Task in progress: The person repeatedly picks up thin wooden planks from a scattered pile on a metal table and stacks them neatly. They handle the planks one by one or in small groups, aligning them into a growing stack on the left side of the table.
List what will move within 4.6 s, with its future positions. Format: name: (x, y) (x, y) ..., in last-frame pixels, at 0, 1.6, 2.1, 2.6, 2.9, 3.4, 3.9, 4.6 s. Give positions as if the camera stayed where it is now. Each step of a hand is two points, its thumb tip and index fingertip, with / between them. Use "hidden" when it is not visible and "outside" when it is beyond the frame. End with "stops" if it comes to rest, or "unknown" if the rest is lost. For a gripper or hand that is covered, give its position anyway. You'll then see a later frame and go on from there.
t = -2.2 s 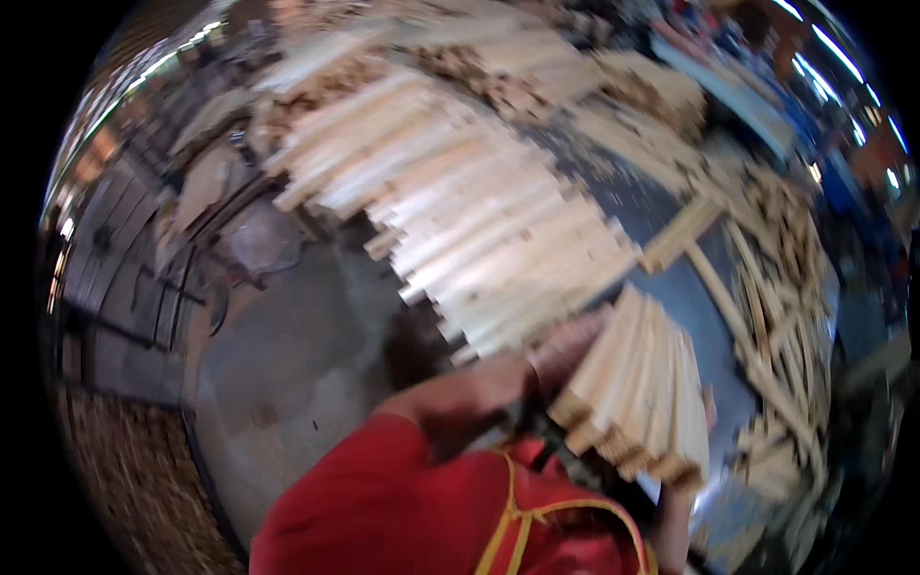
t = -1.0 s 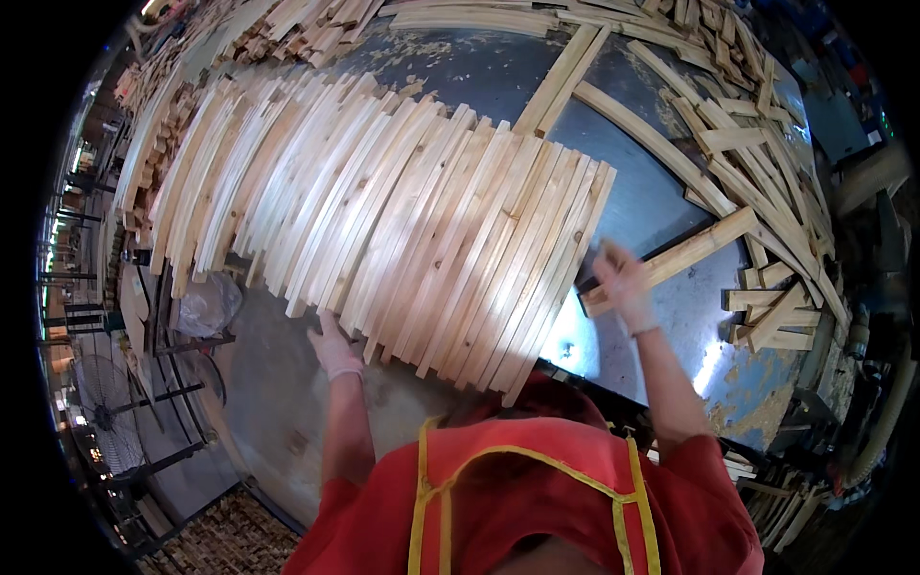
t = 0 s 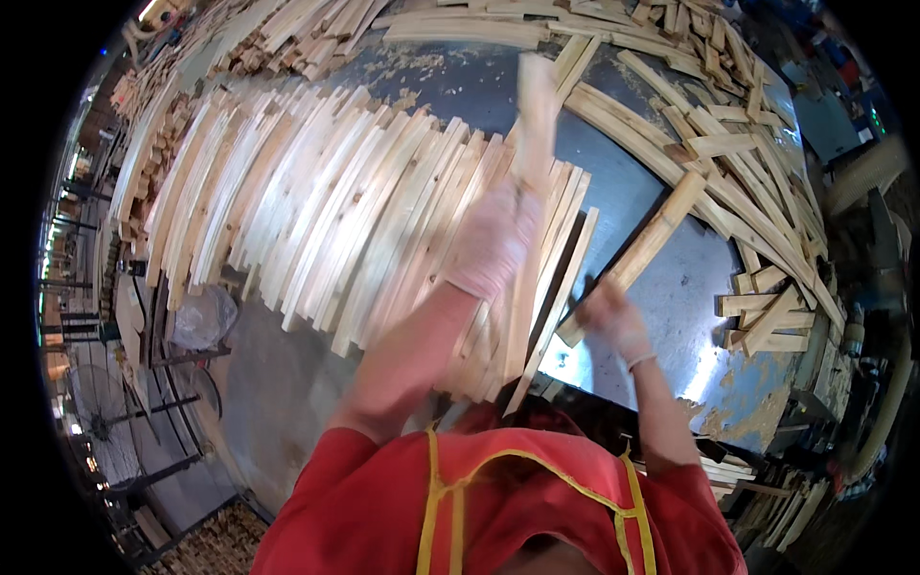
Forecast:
bundle of wooden planks: (510, 273) (510, 273) (510, 273) (510, 273) (510, 273) (484, 265) (529, 271) (550, 258)
wooden plank with dark knots: (634, 256) (655, 494) hidden hidden hidden hidden hidden hidden
tan wooden plank: (532, 194) (568, 244) (588, 294) (573, 296) hidden hidden hidden hidden
short wooden plank: hidden hidden hidden hidden (769, 73) outside hidden hidden
left hand: (536, 202)/(523, 204) (572, 295)/(561, 252) (537, 363)/(546, 361) (400, 387)/(405, 369) (390, 384)/(389, 368) (374, 338)/(386, 340) (482, 336)/(458, 309) (473, 320)/(455, 277)
right hand: (588, 297)/(596, 274) (679, 492)/(683, 497) (556, 370)/(546, 350) (541, 385)/(560, 355) (707, 195)/(703, 175) (545, 312)/(573, 284) (579, 288)/(593, 278) (588, 292)/(606, 279)

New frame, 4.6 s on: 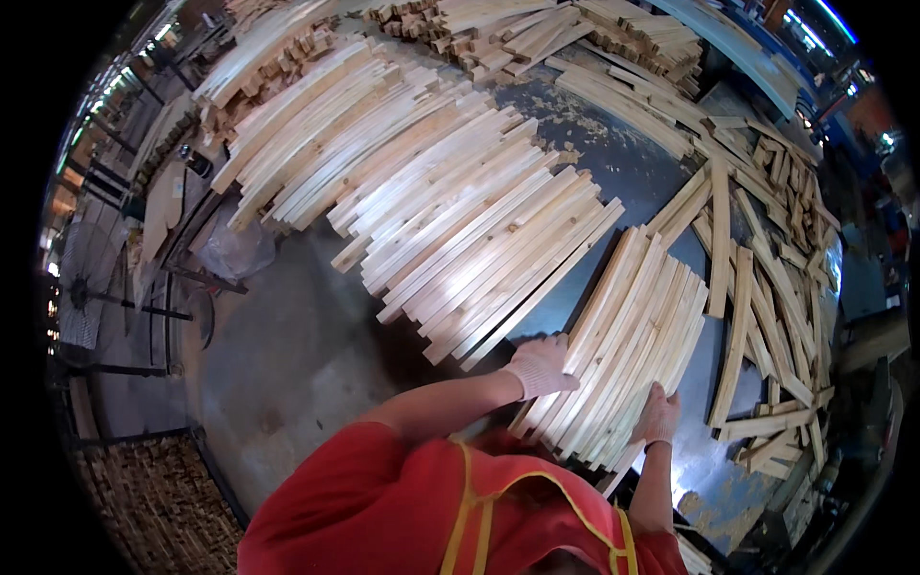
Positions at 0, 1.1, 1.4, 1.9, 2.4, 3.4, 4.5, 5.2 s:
bundle of wooden planks: (621, 345) (652, 369) (652, 369) (652, 369) (652, 369) (602, 373) (507, 326) (539, 193)
bundle of wooden planks: (496, 259) (512, 258) (521, 243) (536, 97) (485, 6) stops
left hand: (574, 382)/(564, 337) (430, 264)/(436, 246) (443, 263)/(445, 223) (454, 144)/(438, 111) outside/(445, 7) (551, 268)/(546, 244) (431, 306)/(444, 263) (437, 199)/(439, 150)
right hand: (654, 386)/(666, 379) (557, 295)/(577, 314) (569, 304)/(574, 312) (595, 152)/(601, 152) outside (665, 389)/(691, 403) (488, 369)/(514, 374) (526, 240)/(556, 230)

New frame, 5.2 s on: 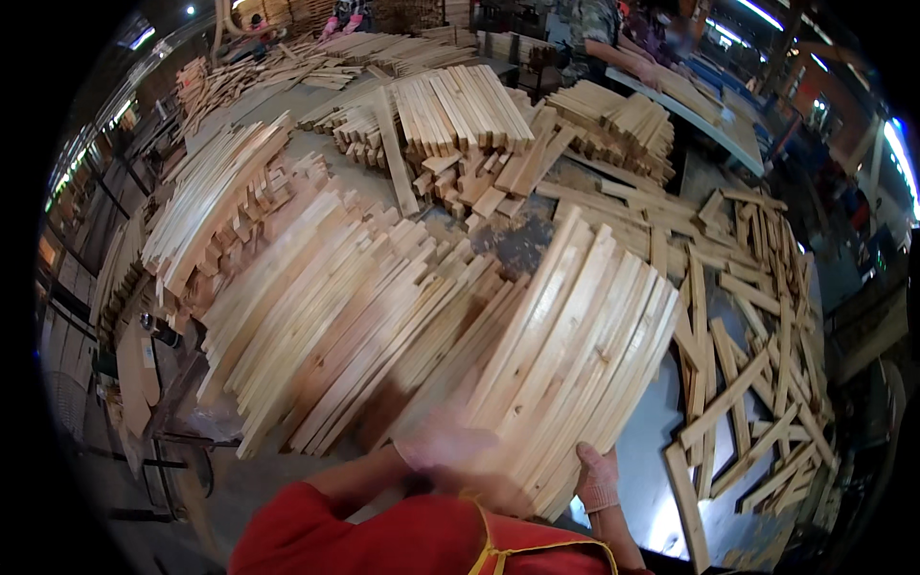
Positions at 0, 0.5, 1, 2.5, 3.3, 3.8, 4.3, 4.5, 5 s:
bundle of wooden planks: (563, 367) (486, 131) (452, 107) (455, 101) stops
pale wooden plank: hidden hidden hidden (571, 359) (483, 362) hidden hidden hidden hidden
thin wooden plank: hidden hidden hidden (662, 347) (532, 395) (530, 384) hidden hidden hidden
thin wooden plank: hidden hidden hidden (676, 510) (676, 510) (670, 460) (558, 373) (506, 370) hidden
knotted wooden plank: hidden hidden hidden (724, 439) (724, 439) (724, 439) (708, 424) (694, 438) (651, 408)
left hand: (492, 439)/(469, 367) (449, 102)/(444, 108) (386, 108)/(386, 112) (536, 408)/(535, 393) (477, 440)/(481, 416) (587, 491)/(591, 458) (520, 419)/(517, 389) (466, 411)/(472, 371) (591, 465)/(594, 443)
right hand: (580, 447)/(597, 417) (515, 112)/(514, 120) (455, 120)/(456, 120) (642, 410)/(617, 393) (593, 481)/(613, 458) (646, 474)/(655, 463) (689, 486)/(710, 476) (678, 487)/(691, 482) (626, 499)/(657, 476)

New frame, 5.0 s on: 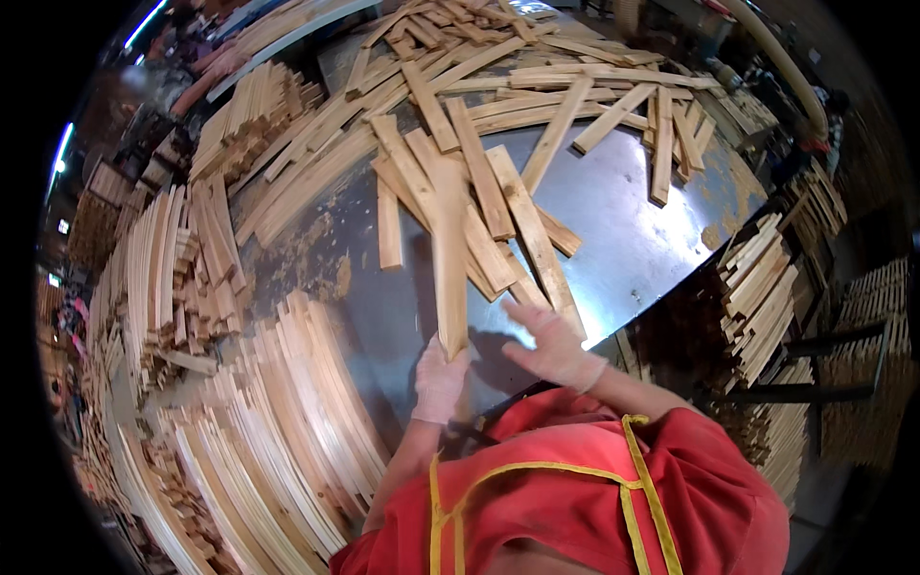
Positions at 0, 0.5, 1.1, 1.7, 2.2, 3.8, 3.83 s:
knotted wooden plank: (450, 259) (655, 238) (773, 271) hidden hidden hidden hidden
pair of wooden planks: (414, 184) (418, 202) (401, 212) (460, 274) (466, 330) (452, 287) (452, 293)
left hand: (465, 351)/(451, 333) (457, 221)/(422, 196) (448, 206)/(414, 220) (474, 282)/(473, 285) (493, 386)/(488, 367) (496, 327)/(462, 313) (493, 334)/(458, 319)
right hand: (507, 349)/(508, 302) (684, 326)/(694, 296) (756, 294)/(767, 299) (726, 278)/(729, 267) (488, 372)/(477, 361) (479, 266)/(479, 242) (481, 252)/(480, 227)

